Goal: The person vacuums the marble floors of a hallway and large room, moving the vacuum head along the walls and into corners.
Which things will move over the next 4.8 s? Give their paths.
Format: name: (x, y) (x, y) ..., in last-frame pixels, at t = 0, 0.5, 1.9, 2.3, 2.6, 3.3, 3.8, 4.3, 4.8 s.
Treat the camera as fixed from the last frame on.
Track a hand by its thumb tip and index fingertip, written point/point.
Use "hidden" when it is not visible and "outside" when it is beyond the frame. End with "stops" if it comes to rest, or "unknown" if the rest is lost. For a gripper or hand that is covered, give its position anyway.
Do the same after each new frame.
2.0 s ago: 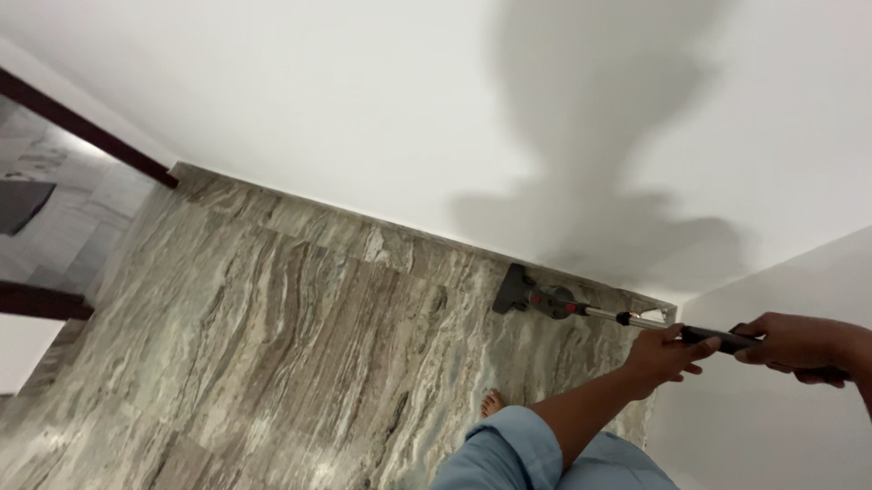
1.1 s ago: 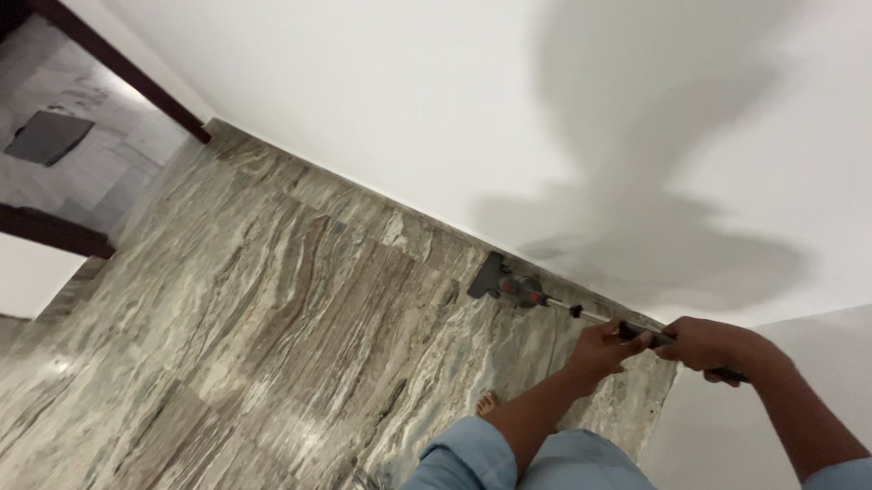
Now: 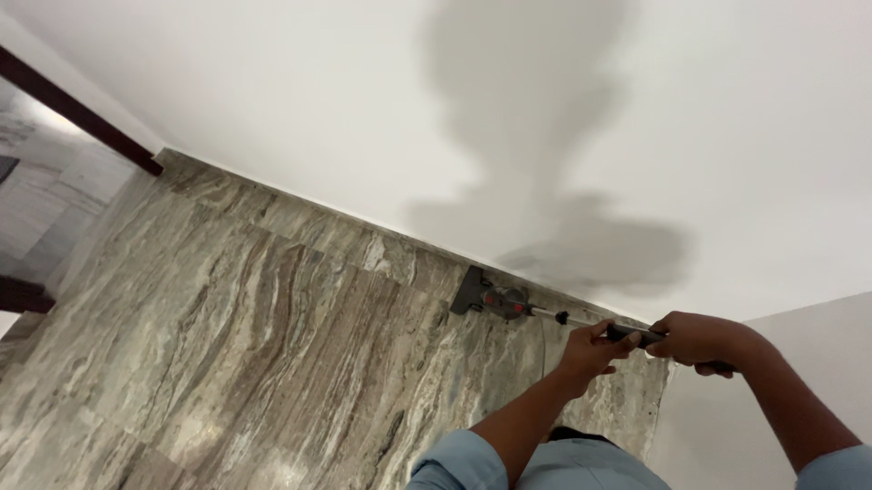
dark gray stick vacuum cleaner: (512, 305) (503, 305) (592, 341) (569, 355) (563, 394) (561, 409) (567, 368) (555, 335) (530, 340)
left hand: (637, 339)/(614, 323) (624, 342)/(612, 332) outside/(612, 466) outside/(558, 484) outside outside (526, 440)/(503, 432) (509, 382)/(498, 381) (500, 370)/(484, 378)
right hand: (658, 351)/(664, 354) (644, 353)/(654, 361) outside outside outside outside (505, 444)/(482, 429) (495, 389)/(488, 373) (479, 398)/(481, 381)

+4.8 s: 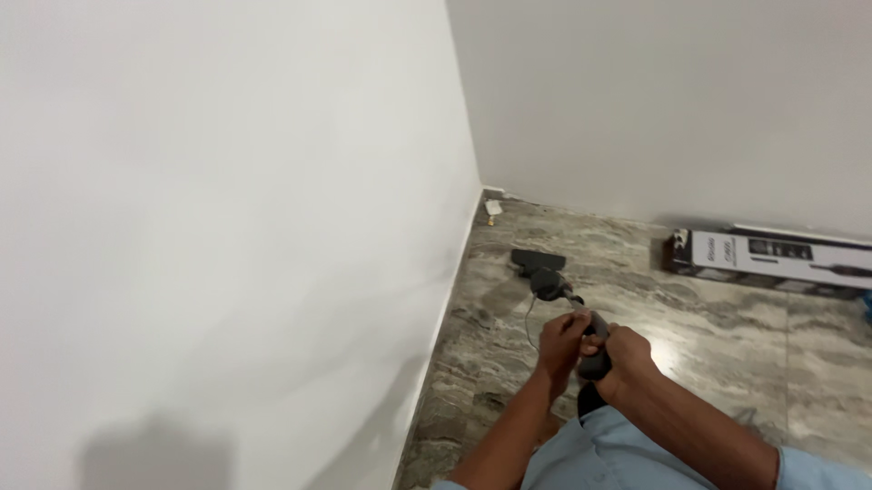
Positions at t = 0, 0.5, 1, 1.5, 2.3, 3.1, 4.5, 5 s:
dark gray stick vacuum cleaner: (548, 284) (591, 305) (665, 338) (794, 410) (854, 387) outside outside outside
left hand: (586, 309)/(594, 326) (634, 347)/(640, 371) (718, 394)/(718, 416) outside (856, 450)/(832, 460) outside outside outside
right hand: (614, 329)/(597, 329) (677, 384)/(654, 380) (751, 447)/(728, 433) outside (832, 482)/(831, 472) outside outside outside

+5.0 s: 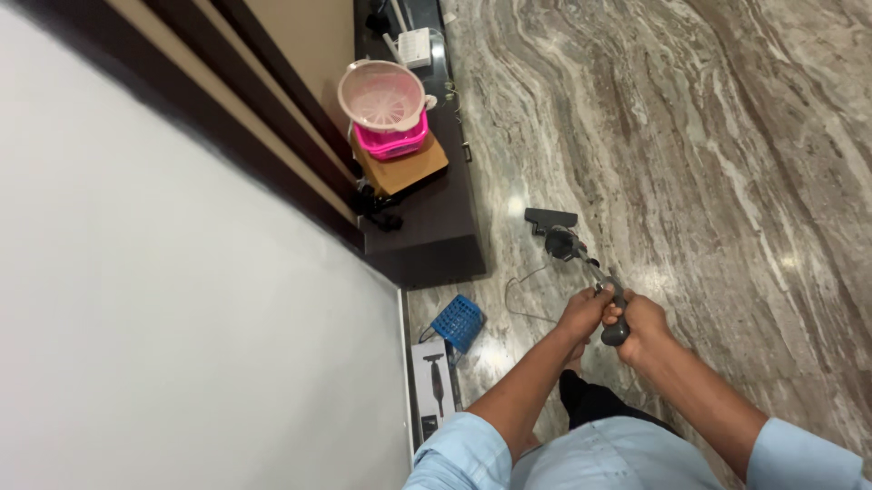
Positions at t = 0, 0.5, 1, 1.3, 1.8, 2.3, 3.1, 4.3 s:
dark gray stick vacuum cleaner: (563, 244) (575, 179) (572, 135) (564, 110) (552, 86) (560, 76) (594, 56) (543, 25)
left hand: (612, 283)/(617, 299) (617, 223)/(620, 233) (605, 163)/(611, 184) (623, 115)/(609, 141) (621, 78)/(606, 102) (640, 50)/(638, 77) (664, 55)/(662, 67) (576, 33)/(577, 47)
right hand: (627, 295)/(616, 296) (618, 222)/(617, 228) (609, 169)/(610, 181) (634, 114)/(629, 127) (622, 68)/(631, 85) (651, 37)/(661, 54) (688, 31)/(694, 44) (579, 6)/(569, 7)

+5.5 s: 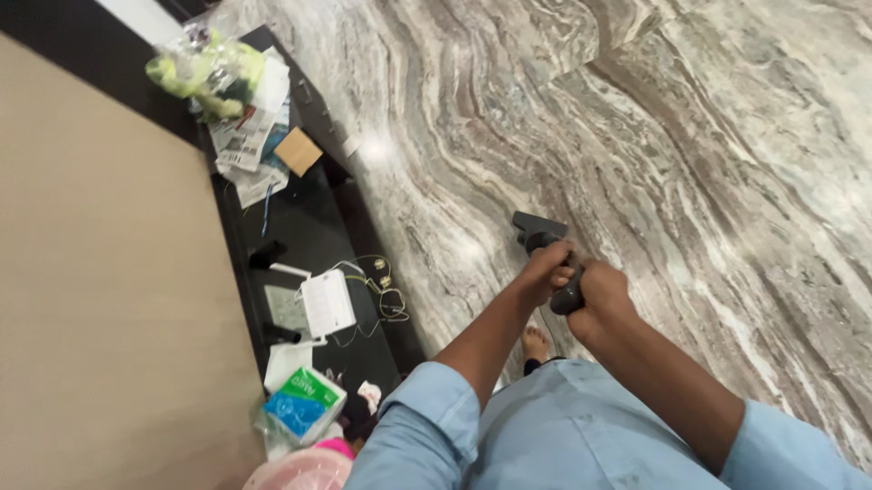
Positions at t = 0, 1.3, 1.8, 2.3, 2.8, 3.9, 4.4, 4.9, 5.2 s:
dark gray stick vacuum cleaner: (541, 244) (553, 89) (580, 41) outside outside outside outside outside outside
left hand: (571, 240)/(572, 256) (576, 104)/(569, 121) (611, 84)/(602, 100) (653, 32)/(644, 46) outside/(671, 7) outside outside outside outside
right hand: (584, 258)/(573, 255) (576, 114)/(562, 118) (602, 99)/(590, 107) (648, 38)/(637, 46) outside/(665, 3) outside outside outside outside

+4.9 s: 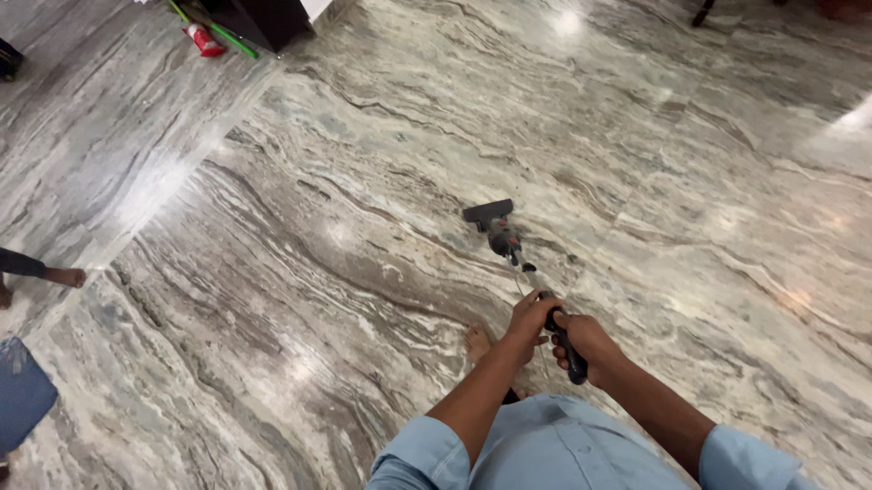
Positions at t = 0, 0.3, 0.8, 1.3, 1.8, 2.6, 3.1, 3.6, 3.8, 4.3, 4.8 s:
dark gray stick vacuum cleaner: (505, 241) (484, 197) (467, 150) (463, 97) (467, 56) (450, 11) outside outside outside outside outside
left hand: (559, 299)/(550, 293) (536, 255)/(534, 257) (509, 197)/(508, 204) (509, 136)/(506, 146) (508, 92)/(506, 102) (496, 40)/(494, 54) (472, 10)/(472, 24) outside/(474, 14) outside outside outside
right hand: (558, 312)/(553, 328) (531, 263)/(526, 280) (507, 207)/(502, 223) (507, 145)/(502, 161) (505, 104)/(502, 119) (492, 48)/(491, 61) (467, 16)/(465, 29) outside outside outside outside

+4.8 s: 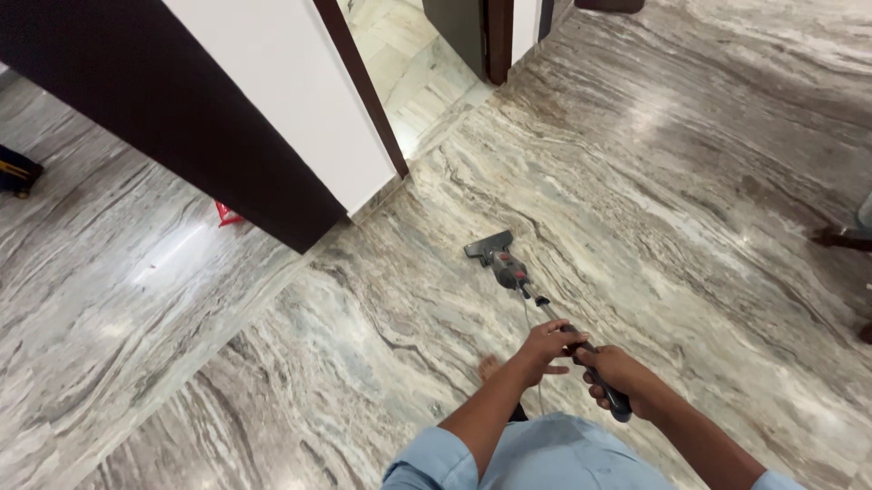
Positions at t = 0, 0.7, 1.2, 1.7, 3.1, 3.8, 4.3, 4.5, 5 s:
dark gray stick vacuum cleaner: (512, 274) (477, 208) (470, 170) (477, 135) (407, 93) (409, 71) (420, 45) (423, 38) (418, 26)
left hand: (585, 339)/(568, 325) (547, 256)/(540, 256) (548, 201)/(541, 207) (567, 127)/(553, 143) (462, 101)/(454, 117) (463, 79)/(456, 95) (461, 53)/(459, 75) (453, 46)/(457, 67) (449, 40)/(455, 56)
right hand: (580, 351)/(585, 367) (539, 265)/(544, 282) (549, 211)/(558, 225) (576, 131)/(590, 140) (469, 116)/(463, 123) (466, 87)/(459, 91) (465, 61)/(461, 64) (462, 56)/(455, 60) (457, 46)/(451, 50)

